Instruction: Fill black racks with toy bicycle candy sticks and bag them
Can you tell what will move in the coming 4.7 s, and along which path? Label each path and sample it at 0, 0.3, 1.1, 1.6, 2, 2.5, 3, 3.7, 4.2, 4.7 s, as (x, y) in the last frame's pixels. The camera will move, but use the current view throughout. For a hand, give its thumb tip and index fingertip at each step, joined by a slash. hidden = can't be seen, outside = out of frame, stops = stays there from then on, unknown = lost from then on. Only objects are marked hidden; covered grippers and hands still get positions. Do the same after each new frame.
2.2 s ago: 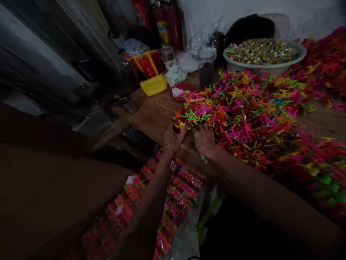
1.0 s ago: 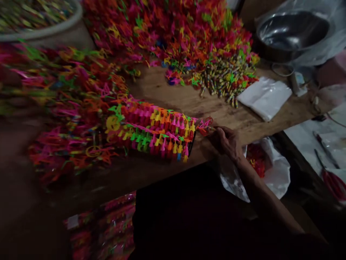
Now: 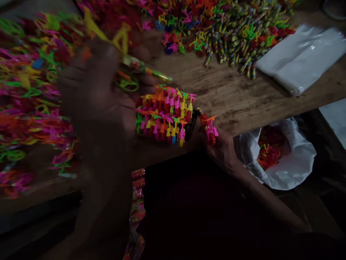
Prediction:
black rack of toy bicycle candy sticks: (159, 117) (159, 117) (159, 117) (159, 117) (159, 117) (145, 110) (148, 113) (150, 113) (151, 115) (177, 117)
yellow toy bicycle candy stick: (123, 54) (147, 77) (145, 74) (174, 76) (210, 87) (211, 109) (211, 106) (195, 115) hidden hidden
pink and orange toy bicycle candy stick: (210, 129) (197, 134) (188, 134) (188, 135) (188, 135) (188, 135) (188, 135) (188, 135) (187, 139) (193, 144)
loose wrapped candy stick: (199, 110) (199, 110) (199, 110) (199, 110) (199, 110) (214, 104) (229, 98) (236, 97) stops
left hand: (115, 49)/(127, 50) (139, 78)/(143, 77) (141, 75)/(140, 75) (173, 67)/(169, 79) (206, 90)/(201, 75) (197, 91)/(200, 87) (194, 95)/(197, 99) (202, 96)/(205, 89) (201, 109)/(204, 104) (156, 146)/(157, 153)
right hand: (202, 134)/(199, 137) (192, 137)/(187, 137) (190, 139)/(183, 134) (206, 113)/(197, 104) (204, 106)/(202, 104) (203, 119)/(206, 122) (203, 115)/(202, 118) (196, 118)/(193, 117) (198, 119)/(196, 125) (205, 125)/(203, 125)

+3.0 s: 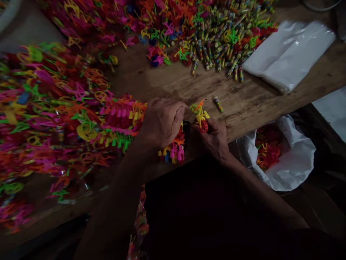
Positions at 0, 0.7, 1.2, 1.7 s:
black rack of toy bicycle candy sticks: (139, 130) (141, 129) (144, 130) (169, 129)
yellow toy bicycle candy stick: (201, 116) (187, 125) hidden hidden
pink and orange toy bicycle candy stick: (181, 151) (181, 151) (181, 153) (186, 159)
loose wrapped candy stick: (218, 105) (226, 102) stops
left hand: (182, 108)/(187, 110) (190, 109)/(192, 101) (191, 120)/(195, 114) (149, 167)/(151, 172)
right hand: (194, 126)/(194, 129) (188, 128)/(185, 128) (190, 129)/(190, 135) (199, 133)/(197, 134)

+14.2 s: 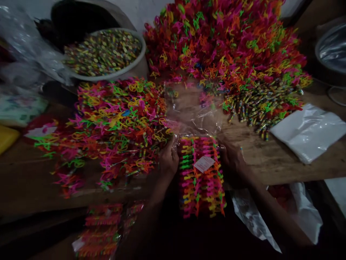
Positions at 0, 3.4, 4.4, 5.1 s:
white paper label: (204, 164) (204, 164) (204, 164) (215, 186)
clear plastic bag: (195, 116) (202, 132) (204, 134) (207, 169)
right hand: (221, 147)/(213, 139) (218, 161)/(217, 164) (223, 158)/(219, 154) (236, 235)/(233, 237)

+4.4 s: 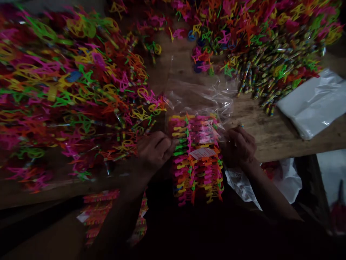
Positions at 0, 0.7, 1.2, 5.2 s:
black rack of toy bicycle candy sticks: (197, 159) (202, 162) (208, 127) (222, 146)
white paper label: (203, 153) (211, 174) (220, 144) (227, 138)
clear plastic bag: (200, 110) (203, 151) (207, 130) (220, 137)
left hand: (174, 140)/(168, 149) (184, 210)/(174, 215) (194, 167)/(185, 173) (238, 174)/(243, 173)
right hand: (223, 138)/(219, 134) (234, 214)/(229, 213) (244, 150)/(242, 156) (231, 181)/(224, 187)

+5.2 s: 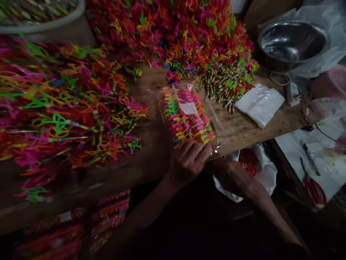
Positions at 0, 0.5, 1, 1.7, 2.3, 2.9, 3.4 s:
black rack of toy bicycle candy sticks: (188, 118) (184, 104) (178, 102) (181, 107) (181, 110) (177, 118) (174, 123)
white paper label: (188, 108) (186, 93) (179, 90) (183, 98) (184, 103) (179, 113) (176, 118)
clear plastic bag: (189, 119) (182, 108) (179, 113) (179, 110) (181, 114) (175, 122) (172, 125)
left hand: (210, 150)/(213, 146) (203, 149)/(208, 143) (185, 154)/(175, 151) (192, 134)/(192, 134) (175, 143)/(175, 150) (152, 177)/(153, 173) (168, 158)/(168, 154)

